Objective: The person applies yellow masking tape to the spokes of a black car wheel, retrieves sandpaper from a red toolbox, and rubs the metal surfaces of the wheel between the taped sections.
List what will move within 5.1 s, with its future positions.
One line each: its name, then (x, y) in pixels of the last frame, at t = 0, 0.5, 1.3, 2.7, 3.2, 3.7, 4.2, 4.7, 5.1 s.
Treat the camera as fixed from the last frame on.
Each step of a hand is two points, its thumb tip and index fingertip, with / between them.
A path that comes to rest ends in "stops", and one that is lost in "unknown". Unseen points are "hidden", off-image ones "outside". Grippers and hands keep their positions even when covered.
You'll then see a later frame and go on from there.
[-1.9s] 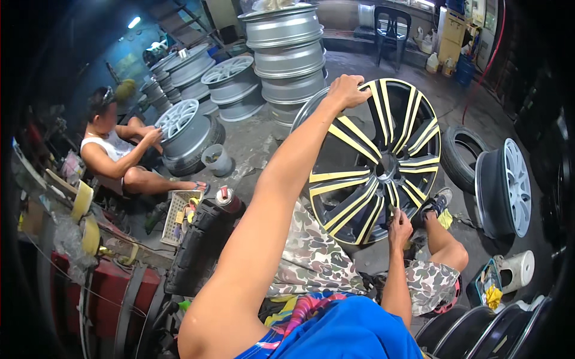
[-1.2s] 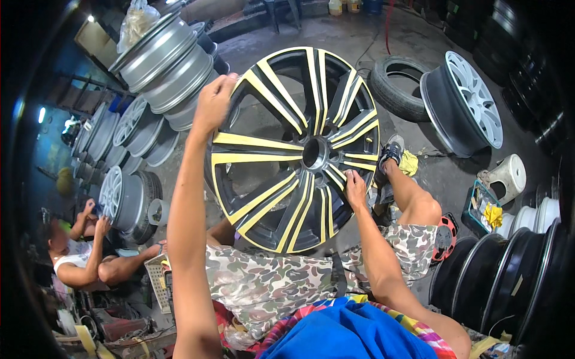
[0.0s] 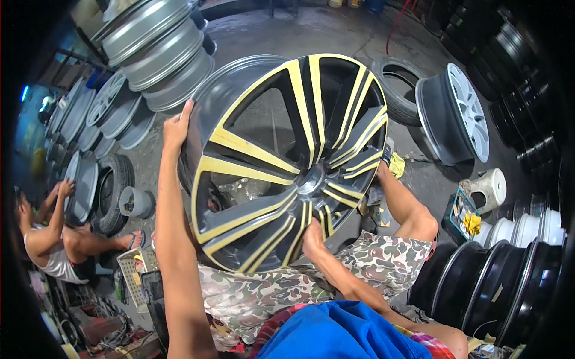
black wheel with yellow masking tape: (289, 165) (290, 155) (300, 155) (292, 149) (287, 152) (294, 150) (297, 149) (300, 148) (294, 149)
small worn sandpaper scrap: hidden hidden (348, 181) (341, 152) (351, 142) (348, 147) (346, 141) (380, 111) (362, 121)
left hand: (190, 103)/(191, 119) (197, 88)/(194, 101) (260, 81)/(247, 75) (269, 68)/(269, 68) (264, 67)/(262, 69) (269, 71)/(267, 62) (265, 70)/(263, 63) (264, 75)/(261, 73) (260, 74)/(256, 71)
right hand: (309, 216)/(296, 215) (311, 220)/(300, 223) (348, 177)/(347, 182) (351, 156)/(340, 146) (360, 149)/(350, 137) (357, 152)/(348, 141) (350, 153)/(342, 140) (377, 121)/(374, 112) (360, 131)/(357, 121)

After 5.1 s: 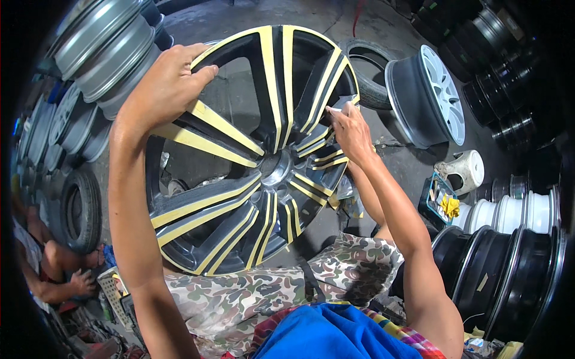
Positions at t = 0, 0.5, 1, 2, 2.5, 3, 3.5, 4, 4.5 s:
black wheel with yellow masking tape: (259, 153) (261, 151) (260, 147) (264, 151) (276, 149) (272, 148) (269, 148) (265, 150) (258, 152)
small worn sandpaper scrap: (334, 110) (355, 100) (353, 97) (341, 113) (354, 107) (358, 104) (355, 101) (358, 101) (360, 97)
right hand: (333, 121)/(329, 110) (354, 111)/(349, 100) (356, 105)/(354, 96) (343, 124)/(338, 114) (349, 105)/(350, 106) (353, 98)/(351, 107) (353, 99)/(350, 110) (356, 95)/(354, 106) (357, 92)/(353, 100)

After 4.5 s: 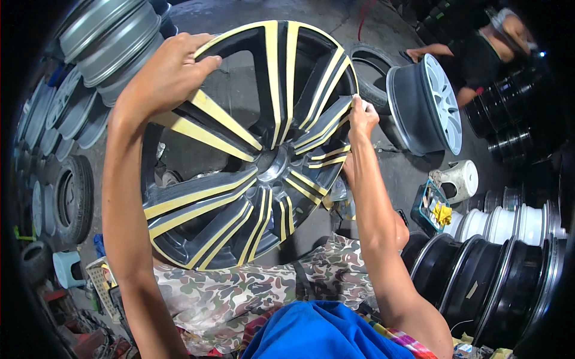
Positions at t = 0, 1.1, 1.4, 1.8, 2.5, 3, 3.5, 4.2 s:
black wheel with yellow masking tape: (255, 149) (257, 150) (256, 150) (251, 148) (259, 150) (268, 138) (261, 130) (263, 125)
small worn sandpaper scrap: (358, 100) (364, 101) (365, 104) (361, 100) (361, 107) (364, 132) (349, 147) (360, 147)
left hand: (213, 57)/(210, 51) (229, 55)/(227, 47) (230, 54)/(226, 52) (222, 50)/(221, 44) (231, 54)/(224, 49) (184, 87)/(181, 66) (155, 100)/(150, 77) (160, 93)/(155, 71)
right hand: (356, 95)/(352, 103) (361, 97)/(358, 105) (358, 99)/(356, 106) (354, 97)/(354, 105) (355, 101)/(356, 109) (358, 128)/(365, 129) (343, 148)/(351, 147) (353, 145)/(361, 143)

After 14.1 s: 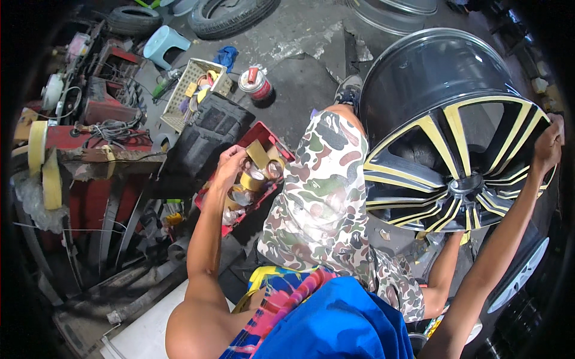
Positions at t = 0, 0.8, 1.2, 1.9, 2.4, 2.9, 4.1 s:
dark sandpaper sheet with tan backing: (257, 153) hidden hidden hidden (533, 178) (502, 178) (525, 173)

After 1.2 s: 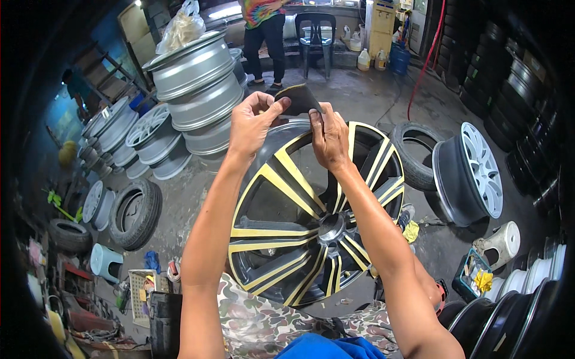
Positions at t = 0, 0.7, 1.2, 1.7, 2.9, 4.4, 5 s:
dark sandpaper sheet with tan backing: (298, 99) (300, 100) (371, 153) (356, 185) (368, 157) hidden hidden
left hand: (285, 99)/(276, 103) (295, 107)/(293, 104) (300, 145)/(305, 128) (302, 141)/(308, 125) (308, 138)/(311, 129) (309, 136)/(302, 130) (322, 128)/(305, 130)
right hand: (313, 112)/(313, 111) (306, 108)/(312, 108) (380, 169)/(382, 162) (361, 192)/(359, 185) (367, 171)/(368, 165) (389, 222)/(390, 224) (330, 97)/(338, 108)

